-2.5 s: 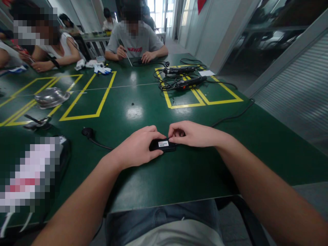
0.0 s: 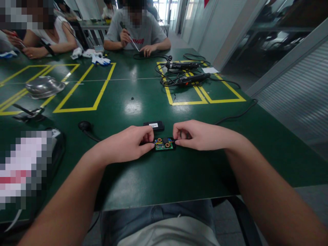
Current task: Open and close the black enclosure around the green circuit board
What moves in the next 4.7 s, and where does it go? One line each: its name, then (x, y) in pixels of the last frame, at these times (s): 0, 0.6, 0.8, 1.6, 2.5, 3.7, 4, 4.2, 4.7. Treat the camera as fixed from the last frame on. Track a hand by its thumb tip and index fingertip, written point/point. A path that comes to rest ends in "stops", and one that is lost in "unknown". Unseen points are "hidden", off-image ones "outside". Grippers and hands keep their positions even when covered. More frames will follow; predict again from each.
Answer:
black enclosure lid with white label: (154, 126) (154, 126) (154, 126) (165, 142) (164, 142) (154, 127) stops
left hand: (153, 146)/(149, 146) (149, 147)/(146, 148) (146, 148)/(147, 149) (158, 150)/(165, 141) (159, 150)/(162, 143) (155, 150)/(154, 146) (148, 147)/(149, 147) (148, 147)/(148, 149) (154, 134)/(157, 130)
right hand: (174, 145)/(177, 143) (175, 144)/(178, 144) (175, 144)/(179, 144) (175, 139)/(170, 134) (171, 149)/(172, 140) (173, 147)/(176, 144) (178, 145)/(178, 145) (177, 143)/(178, 145) (180, 145)/(174, 140)

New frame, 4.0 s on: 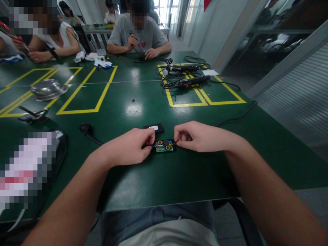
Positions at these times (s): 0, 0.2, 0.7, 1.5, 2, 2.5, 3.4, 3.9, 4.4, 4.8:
black enclosure lid with white label: (154, 128) (154, 128) (155, 128) (165, 143) (165, 144) (157, 131) stops
left hand: (149, 148)/(150, 148) (149, 148)/(149, 150) (154, 136)/(158, 132) (160, 150)/(165, 144) (161, 151)/(164, 144) (153, 135)/(155, 128) (153, 148)/(152, 151) (149, 149)/(149, 151) (147, 149)/(147, 151) (145, 149)/(143, 150)
right hand: (178, 147)/(179, 146) (178, 145)/(178, 146) (181, 146)/(174, 141) (173, 152)/(171, 142) (173, 152)/(172, 143) (174, 150)/(178, 145) (175, 149)/(177, 146) (176, 146)/(179, 147) (176, 146)/(179, 147) (173, 146)/(177, 147)

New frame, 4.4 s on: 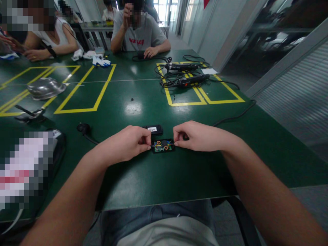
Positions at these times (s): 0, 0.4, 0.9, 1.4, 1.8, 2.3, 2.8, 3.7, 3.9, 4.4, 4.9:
black enclosure lid with white label: (153, 130) (153, 130) (153, 130) (160, 137) (159, 144) (160, 144) (160, 143) (153, 127) (154, 127) (153, 127) (161, 141)
left hand: (146, 148)/(145, 151) (144, 148)/(142, 150) (147, 132)/(146, 129) (152, 145)/(160, 134) (152, 152)/(159, 144) (152, 152)/(158, 143) (156, 150)/(159, 141) (149, 135)/(148, 125) (152, 138)/(148, 134) (150, 131)/(151, 124) (156, 146)/(160, 139)
right hand: (175, 145)/(178, 146) (172, 145)/(176, 146) (170, 145)/(172, 144) (179, 131)/(172, 125) (167, 152)/(166, 142) (167, 152)/(167, 144) (161, 149)/(162, 137) (166, 144)/(168, 139) (165, 144)/(167, 138) (166, 148)/(168, 133) (165, 147)/(169, 139)

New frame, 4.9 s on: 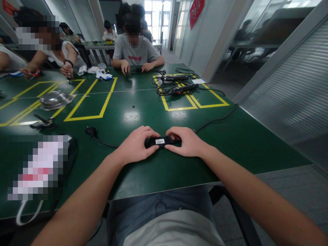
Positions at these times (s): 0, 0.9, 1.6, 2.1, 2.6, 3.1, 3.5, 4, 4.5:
black enclosure lid with white label: (160, 141) (154, 128) (152, 130) (152, 130) (151, 131) (162, 143) (162, 143) (162, 143) (158, 134)
left hand: (156, 146)/(159, 140) (152, 134)/(152, 128) (153, 146)/(148, 146) (148, 143)/(146, 147) (147, 134)/(150, 128) (157, 149)/(161, 140) (157, 150)/(161, 141) (157, 151)/(161, 141) (155, 141)/(157, 133)
right hand: (165, 147)/(167, 140) (165, 142)/(167, 134) (167, 146)/(169, 142) (171, 138)/(172, 140) (173, 135)/(176, 138) (174, 134)/(175, 137) (167, 139)/(173, 140) (167, 139)/(173, 140) (170, 136)/(173, 139)

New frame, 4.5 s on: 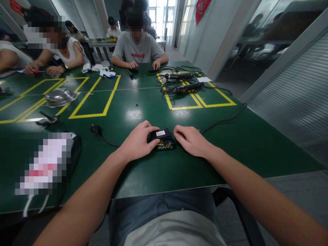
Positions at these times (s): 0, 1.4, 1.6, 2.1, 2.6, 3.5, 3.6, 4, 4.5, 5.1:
black enclosure lid with white label: (161, 133) (157, 130) (157, 130) (157, 129) (165, 143) (165, 142) (165, 143) (165, 143) (165, 142) (155, 132)
left hand: (158, 140)/(160, 132) (153, 144)/(153, 147) (153, 145)/(152, 147) (152, 133)/(157, 129) (159, 150)/(164, 141) (159, 150)/(164, 141) (159, 150)/(164, 140) (159, 149)/(163, 141) (161, 148)/(164, 141) (151, 136)/(154, 129)
right hand: (174, 135)/(177, 139) (174, 141)/(176, 143) (173, 142)/(177, 144) (173, 141)/(174, 139) (168, 149)/(170, 140) (168, 149)/(170, 143) (168, 149)/(171, 142) (168, 149)/(170, 142) (167, 148)/(168, 140) (172, 144)/(175, 142)

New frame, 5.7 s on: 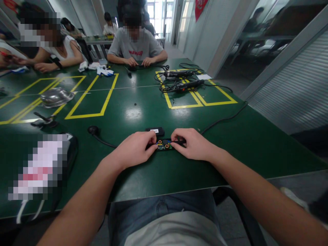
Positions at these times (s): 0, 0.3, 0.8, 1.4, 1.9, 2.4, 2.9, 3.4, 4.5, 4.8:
black enclosure lid with white label: (155, 131) (155, 131) (155, 131) (157, 131) (164, 142) stops
left hand: (156, 146)/(153, 147) (151, 145)/(153, 147) (152, 145)/(151, 148) (152, 137)/(156, 130) (158, 150)/(164, 141) stops
right hand: (172, 144)/(174, 144) (175, 141)/(176, 145) (173, 142)/(176, 144) (173, 141)/(173, 137) (169, 150)/(169, 142) stops

